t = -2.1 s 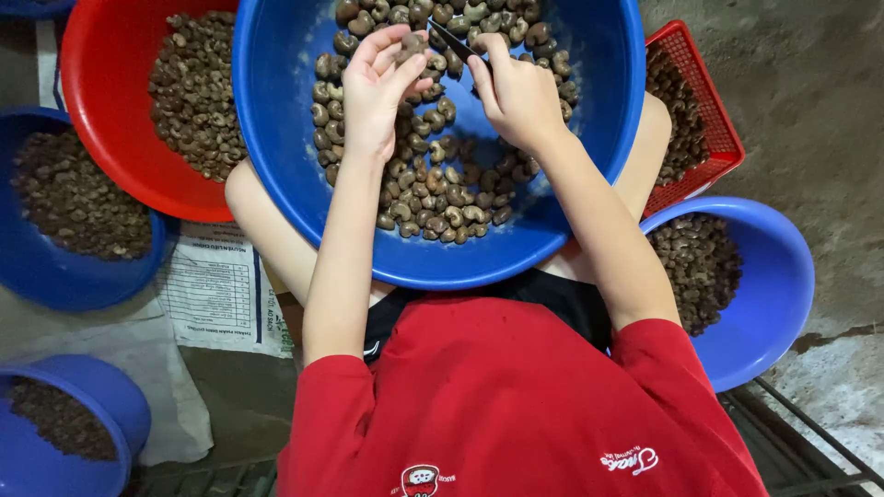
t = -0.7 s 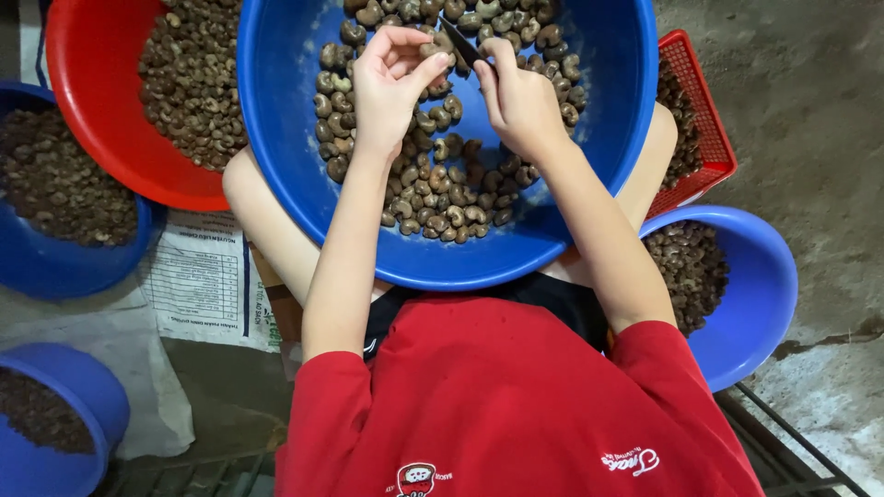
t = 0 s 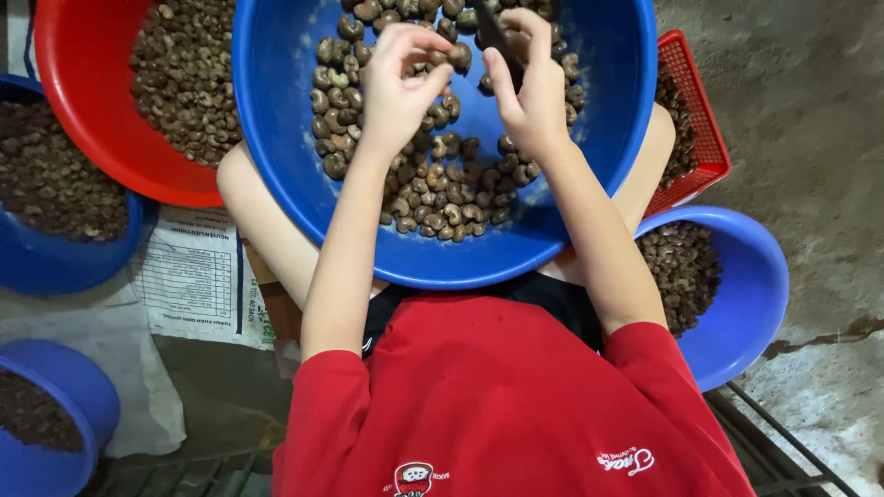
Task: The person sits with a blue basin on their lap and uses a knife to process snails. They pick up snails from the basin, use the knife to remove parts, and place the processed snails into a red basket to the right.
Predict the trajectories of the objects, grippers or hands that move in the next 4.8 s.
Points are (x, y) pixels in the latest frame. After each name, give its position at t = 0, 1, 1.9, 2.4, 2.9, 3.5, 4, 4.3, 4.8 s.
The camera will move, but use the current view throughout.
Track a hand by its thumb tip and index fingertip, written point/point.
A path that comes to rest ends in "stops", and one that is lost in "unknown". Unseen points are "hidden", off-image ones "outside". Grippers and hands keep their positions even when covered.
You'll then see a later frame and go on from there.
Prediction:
small black knife: (497, 39) (470, 46) (488, 31) (486, 33) (498, 29) (513, 45) (466, 52) stops
brown snail-like nut: (459, 57) (445, 39) (444, 34) (444, 37) (465, 52) (470, 65) (428, 38) stops
left hand: (448, 68)/(447, 48) (440, 47)/(447, 38) (445, 53)/(434, 29) (448, 59)/(438, 40) (464, 67)/(460, 41) (469, 75)/(470, 47) (434, 50)/(422, 30) (434, 51)/(422, 30) (428, 43)/(424, 30)
right hand: (493, 56)/(509, 15) (484, 64)/(488, 32) (498, 55)/(508, 31) (498, 61)/(506, 37) (498, 51)/(498, 41) (488, 63)/(501, 17) (485, 70)/(490, 45) stops

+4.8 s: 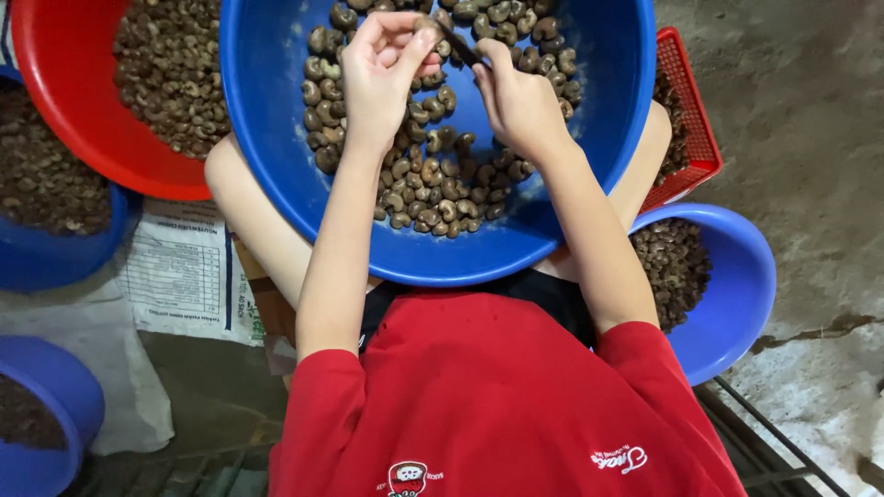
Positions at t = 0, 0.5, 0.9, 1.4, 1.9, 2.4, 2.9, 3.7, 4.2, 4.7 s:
small black knife: (464, 48) (498, 29) (659, 85) (782, 125) (498, 37) (489, 36) (488, 37) (506, 36) (525, 38) (505, 34)
brown snail-like nut: (427, 29) (478, 59) (722, 32) hidden hidden hidden hidden hidden hidden hidden
brown snail-like nut: hidden hidden hidden (451, 90) (456, 32) (450, 24) (449, 23) (458, 32) (490, 66) (457, 22)
left hand: (428, 35)/(424, 22) (475, 70)/(474, 41) (452, 112)/(462, 113) (443, 128)/(449, 124) (453, 48)/(456, 16) (446, 45)/(441, 21) (449, 43)/(444, 19) (462, 61)/(445, 34) (488, 80)/(491, 65) (457, 45)/(448, 9)
right hand: (481, 70)/(487, 43) (501, 38)/(501, 12) (678, 55)/(721, 31) (802, 131)/(785, 101) (508, 54)/(511, 27) (498, 54)/(506, 33) (498, 60)/(505, 40) (514, 65)/(520, 42) (506, 59)/(515, 22) (513, 59)/(513, 35)

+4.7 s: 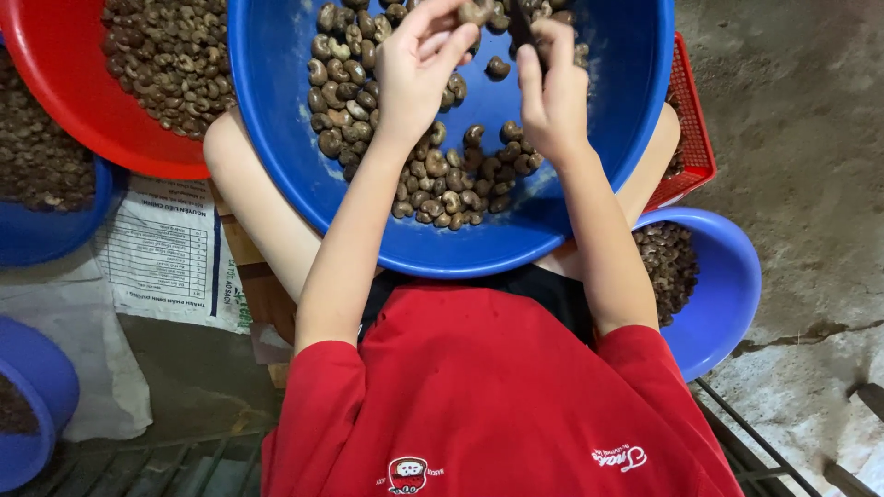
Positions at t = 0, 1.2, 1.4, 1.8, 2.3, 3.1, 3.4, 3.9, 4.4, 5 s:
small black knife: (522, 28) (503, 31) (501, 38) (529, 23) (525, 33) (504, 45) (508, 37) (506, 38) (501, 48) (552, 26)
brown snail-like nut: (475, 11) (472, 19) (472, 22) (489, 38) (506, 46) (477, 42) (480, 38) (479, 35) (479, 37) (505, 62)
left hand: (473, 35)/outside (470, 39)/(462, 5) (473, 42)/(465, 8) (485, 57)/(482, 24) (506, 66)/(505, 37) (476, 57)/(467, 23) (477, 54)/(468, 26) (477, 51)/(467, 21) (477, 52)/(483, 57) (500, 80)/(495, 66)
right hand: (528, 54)/(530, 29) (514, 63)/(520, 35) (513, 69)/(511, 37) (530, 48)/(529, 24) (531, 44)/(515, 21) (512, 69)/(516, 55) (518, 64)/(522, 57) (516, 65)/(519, 54) (509, 74)/(509, 47) (547, 43)/(536, 16)

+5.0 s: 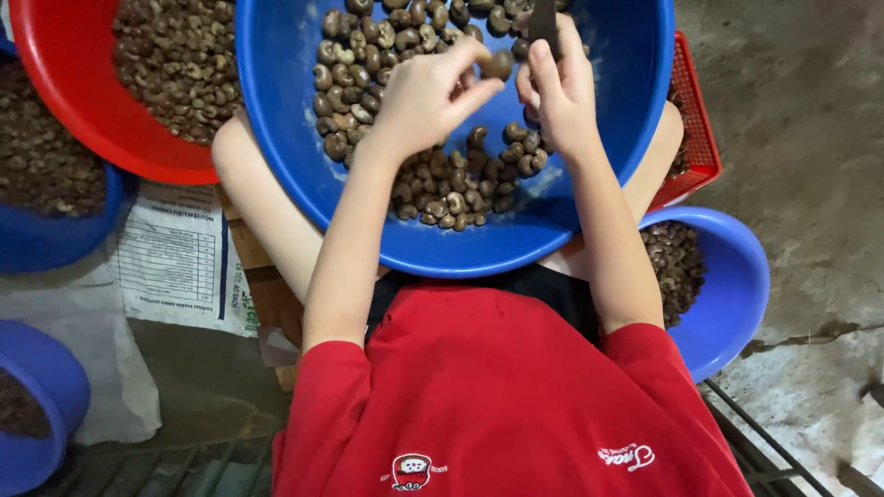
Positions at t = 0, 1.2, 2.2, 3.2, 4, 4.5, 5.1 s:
small black knife: (543, 28) (517, 24) (505, 30) (519, 27) (522, 27) (510, 33) (548, 40)
brown snail-like nut: hidden (470, 28) (476, 24) (488, 29) (487, 25) (481, 24) (521, 80)
left hand: (493, 82)/(488, 69) (456, 34)/(461, 10) (468, 40)/(470, 11) (477, 50)/(480, 20) (474, 42)/(479, 27) (473, 44)/(469, 24) (511, 96)/(523, 65)
right hand: (538, 44)/(527, 18) (527, 50)/(538, 32) (518, 55)/(528, 41) (527, 55)/(538, 43) (528, 52)/(535, 36) (519, 59)/(523, 47) (535, 73)/(526, 41)

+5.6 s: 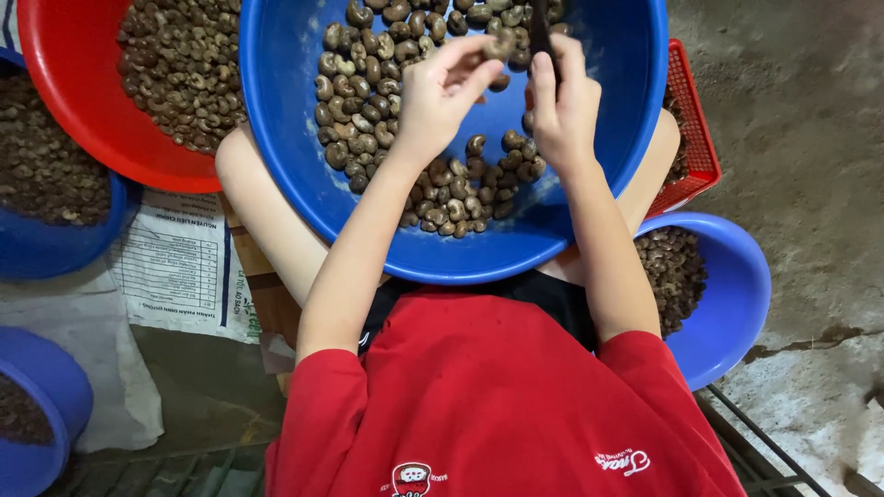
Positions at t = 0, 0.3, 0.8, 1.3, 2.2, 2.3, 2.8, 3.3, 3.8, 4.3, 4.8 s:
small black knife: (541, 34) (513, 41) (509, 51) (505, 57) (716, 119) (699, 114) (613, 89) (528, 64) (506, 74) (502, 65) (512, 45)
brown snail-like nut: (500, 46) (477, 36) (473, 40) (467, 42) (745, 75) (737, 135) hidden hidden hidden hidden hidden
brown snail-like nut: hidden hidden hidden hidden hidden hidden (430, 99) (481, 88) (450, 49) (457, 32) (469, 43)
left hand: (498, 69)/(498, 37) (475, 53)/(472, 21) (468, 60)/(465, 25) (462, 59)/(460, 30) (470, 82)/(490, 97) (461, 95)/(469, 102) (420, 138)/(416, 125) (481, 63)/(492, 59) (463, 57)/(468, 29) (452, 52)/(450, 17) (461, 52)/(466, 30)
right hand: (542, 61)/(541, 41) (528, 62)/(530, 55) (521, 74)/(522, 57) (518, 79)/(521, 62) (762, 87)/(745, 75) (794, 123)/(809, 141) (694, 84)/(680, 78) (517, 89)/(528, 74) (501, 96)/(517, 75) (512, 85)/(519, 71) (522, 66)/(531, 56)

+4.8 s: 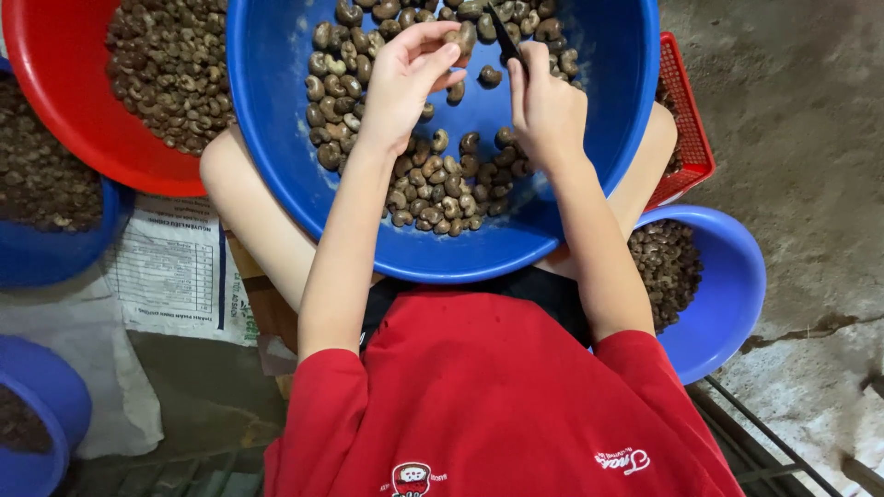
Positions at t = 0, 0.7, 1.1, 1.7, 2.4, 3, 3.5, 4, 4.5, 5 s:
small black knife: (506, 40) (493, 69) (492, 80) (502, 61) (515, 35) (506, 10) (481, 49) (495, 41) stops
left hand: (454, 49)/(459, 25) (460, 79)/(447, 53) (459, 79)/(442, 51) (468, 69)/(447, 45) (467, 49)/(465, 20) (472, 49)/(468, 13) (459, 64)/(454, 28) (457, 49)/(459, 23) (451, 48)/(463, 56) (458, 52)/(463, 63)
right hand: (516, 61)/(525, 51) (505, 88)/(519, 73) (502, 100)/(508, 81) (511, 86)/(522, 72) (522, 64)/(518, 42) (511, 24)/outside (497, 69)/(502, 42) (511, 66)/(515, 45) (501, 63)/(509, 45) (503, 64)/(513, 47)

